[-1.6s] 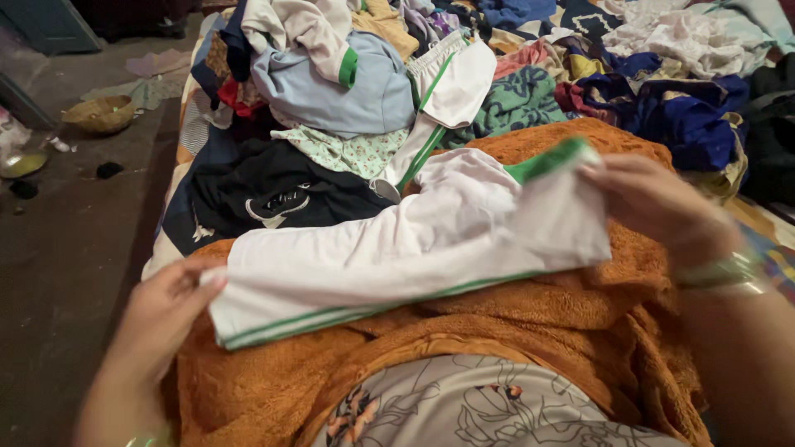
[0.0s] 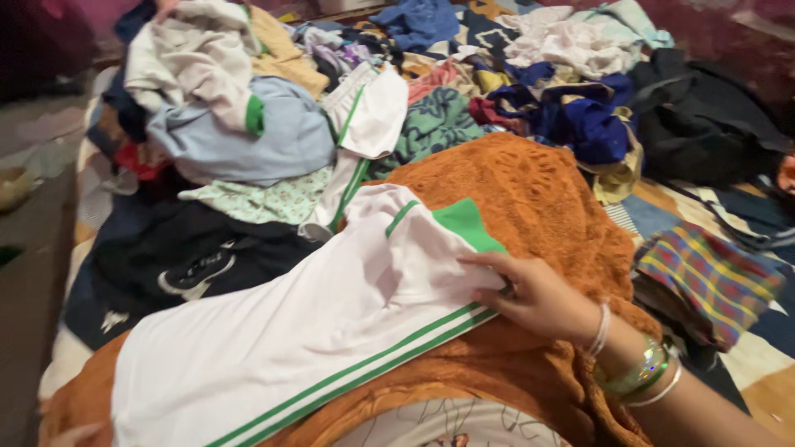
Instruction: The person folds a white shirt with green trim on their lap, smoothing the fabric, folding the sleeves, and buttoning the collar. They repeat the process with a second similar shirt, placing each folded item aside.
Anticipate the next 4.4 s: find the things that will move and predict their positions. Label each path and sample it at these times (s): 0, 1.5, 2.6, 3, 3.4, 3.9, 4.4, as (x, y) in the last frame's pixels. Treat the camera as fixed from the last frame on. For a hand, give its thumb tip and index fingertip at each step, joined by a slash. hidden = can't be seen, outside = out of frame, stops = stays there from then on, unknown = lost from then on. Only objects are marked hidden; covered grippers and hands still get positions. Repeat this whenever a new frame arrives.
white polo shirt with green collar and stripes: (317, 317) (323, 308) (312, 327) (313, 321) (332, 329) (302, 325) (312, 307)
left hand: (102, 409)/(56, 403) (326, 356)/(301, 346) outside outside outside (212, 413)/(215, 382) (205, 389)/(146, 359)
right hand: (476, 301)/(461, 259) (477, 287)/(481, 258) (447, 289)/(440, 256) (465, 285)/(454, 263) (497, 276)/(481, 264) (392, 343)/(371, 323) (466, 276)/(462, 225)

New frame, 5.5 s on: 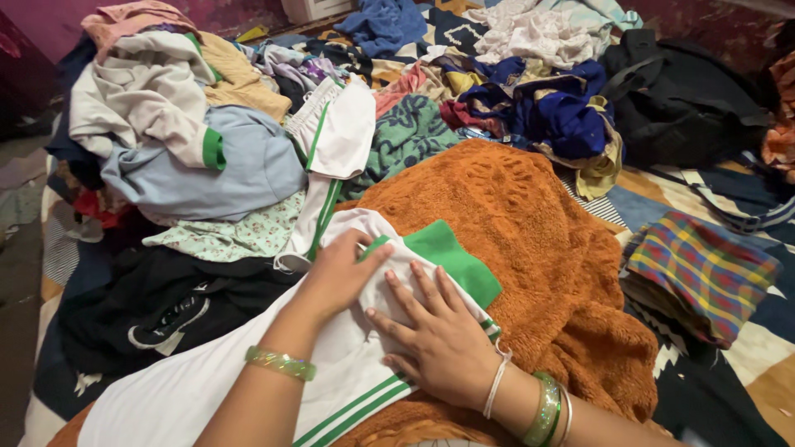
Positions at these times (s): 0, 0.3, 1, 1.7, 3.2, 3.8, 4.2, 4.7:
white polo shirt with green collar and stripes: (317, 360) (251, 364) (258, 366) (260, 383) (315, 328) (304, 343) (292, 346) (304, 369)
left hand: (388, 250)/(368, 250) (396, 249)/(371, 246) (385, 311)/(389, 277) (420, 376)/(414, 345) (161, 377)/(162, 381) (118, 363)/(102, 371) (96, 369)/(87, 379) outside
right hand: (384, 359)/(370, 310) (383, 365)/(371, 316) (440, 322)/(422, 314) (433, 313)/(422, 266) (346, 191)/(329, 189) (360, 197)/(346, 194) (334, 177)/(315, 180) (463, 263)/(459, 276)

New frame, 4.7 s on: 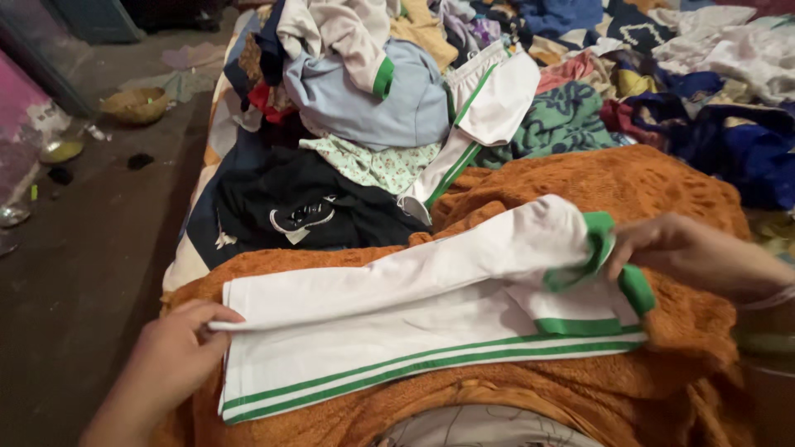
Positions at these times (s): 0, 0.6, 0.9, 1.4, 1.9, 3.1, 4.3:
white polo shirt with green collar and stripes: (435, 304) (432, 307) (431, 311) (432, 307) (432, 306) (412, 303) (509, 249)
left hand: (235, 336)/(237, 319) (220, 277)/(206, 285) (249, 281)/(225, 298) (253, 276)/(226, 293) (243, 270)/(230, 287) (352, 308)/(318, 268) (552, 309)/(560, 292)
right hand: (622, 267)/(611, 278) (538, 199)/(554, 185) (524, 195)/(531, 186) (534, 194)/(525, 191) (556, 184)/(542, 175) (487, 257)/(488, 212) (589, 255)/(560, 235)

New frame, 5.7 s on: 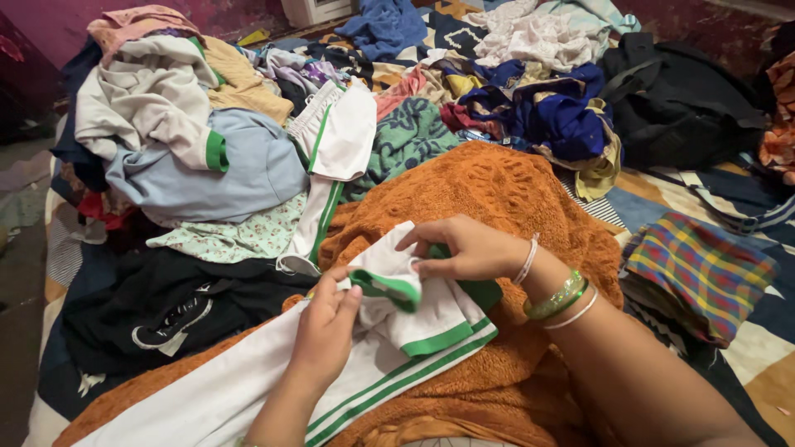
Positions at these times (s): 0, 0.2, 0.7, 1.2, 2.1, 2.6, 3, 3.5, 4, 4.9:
white polo shirt with green collar and stripes: (348, 360) (344, 358) (284, 369) (281, 376) (306, 373) (299, 389) (305, 358) (387, 332) (399, 309) (401, 303)
left hand: (357, 289)/(356, 272) (341, 278)/(343, 264) (364, 284)/(337, 259) (365, 293)/(341, 271) (265, 354)/(240, 319) outside outside/(136, 440) (390, 263)/(386, 250) (386, 261)/(370, 240) (354, 312)/(325, 285)
right hand: (422, 269)/(402, 252) (406, 261)/(398, 250) (401, 255)/(412, 241) (419, 272)/(400, 258) (382, 298)/(376, 251) (332, 355)/(318, 299) (249, 444)/(240, 380) (407, 235)/(368, 251) (415, 261)/(402, 261) (445, 267)/(453, 237)

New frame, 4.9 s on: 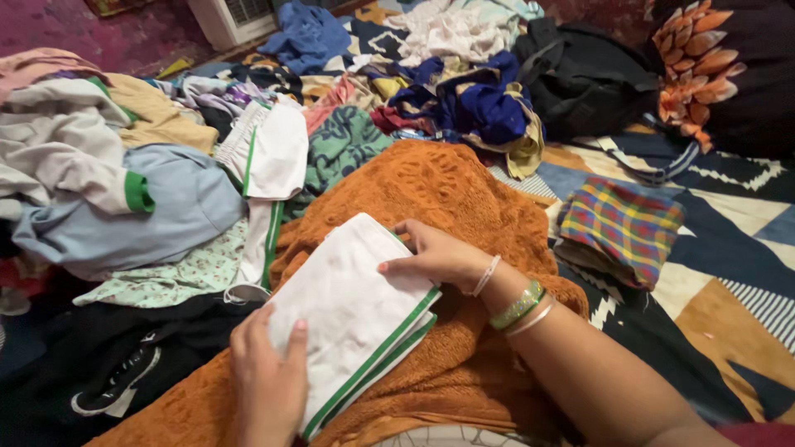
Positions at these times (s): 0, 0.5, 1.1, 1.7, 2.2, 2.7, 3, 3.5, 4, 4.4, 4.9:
white polo shirt with green collar and stripes: (348, 310) (386, 137) (394, 258) (390, 260) (395, 265) (379, 269) (375, 279) (380, 282) (375, 276) (369, 271) (371, 271)
left hand: (302, 328)/(271, 306) (305, 226)/(326, 195) (301, 296)/(294, 289) (321, 266)/(296, 258) (356, 235)/(336, 228) (327, 248)/(310, 238) (311, 254)/(292, 252) (319, 278)/(302, 267) (272, 292)/(276, 294) (370, 312)/(363, 294) (335, 288)/(337, 273)
right hand: (382, 267)/(392, 238) (347, 95)/(308, 40) (354, 349)/(328, 327) (373, 374)/(345, 277) (392, 335)/(373, 306) (362, 371)/(330, 333) (387, 383)/(334, 343) (400, 367)/(346, 338) (372, 287)/(357, 282) (368, 284)/(354, 277) (385, 324)/(328, 295)

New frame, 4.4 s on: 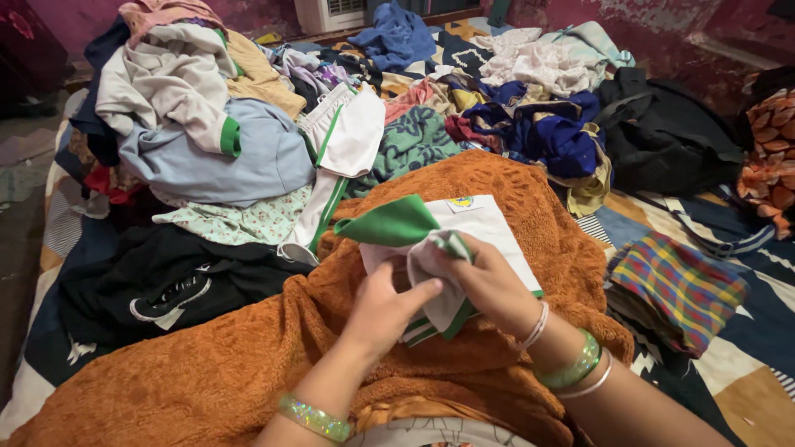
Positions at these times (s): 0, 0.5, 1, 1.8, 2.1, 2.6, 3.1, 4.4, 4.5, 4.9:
white polo shirt with green collar and stripes: (441, 248) (436, 251) (435, 258) (453, 267) (446, 264) (447, 264) (650, 206) (681, 273) (697, 274) (615, 245)
left hand: (435, 285)/(426, 269) (395, 259)/(397, 246) (319, 234)/(342, 243) (395, 246)/(367, 220) (340, 232)/(357, 252) (386, 288)/(378, 284) (543, 217)/(539, 206) (411, 137)/(387, 120) (319, 167)/(302, 157) (191, 228)/(187, 225)
right hand: (438, 260)/(424, 251) (443, 301)/(403, 259) (422, 334)/(405, 301) (493, 232)/(491, 214) (499, 244)/(483, 248) (500, 231)/(476, 241) (671, 222)/(652, 210) (632, 268)/(652, 258) (626, 241)/(646, 229) (344, 138)/(352, 111)

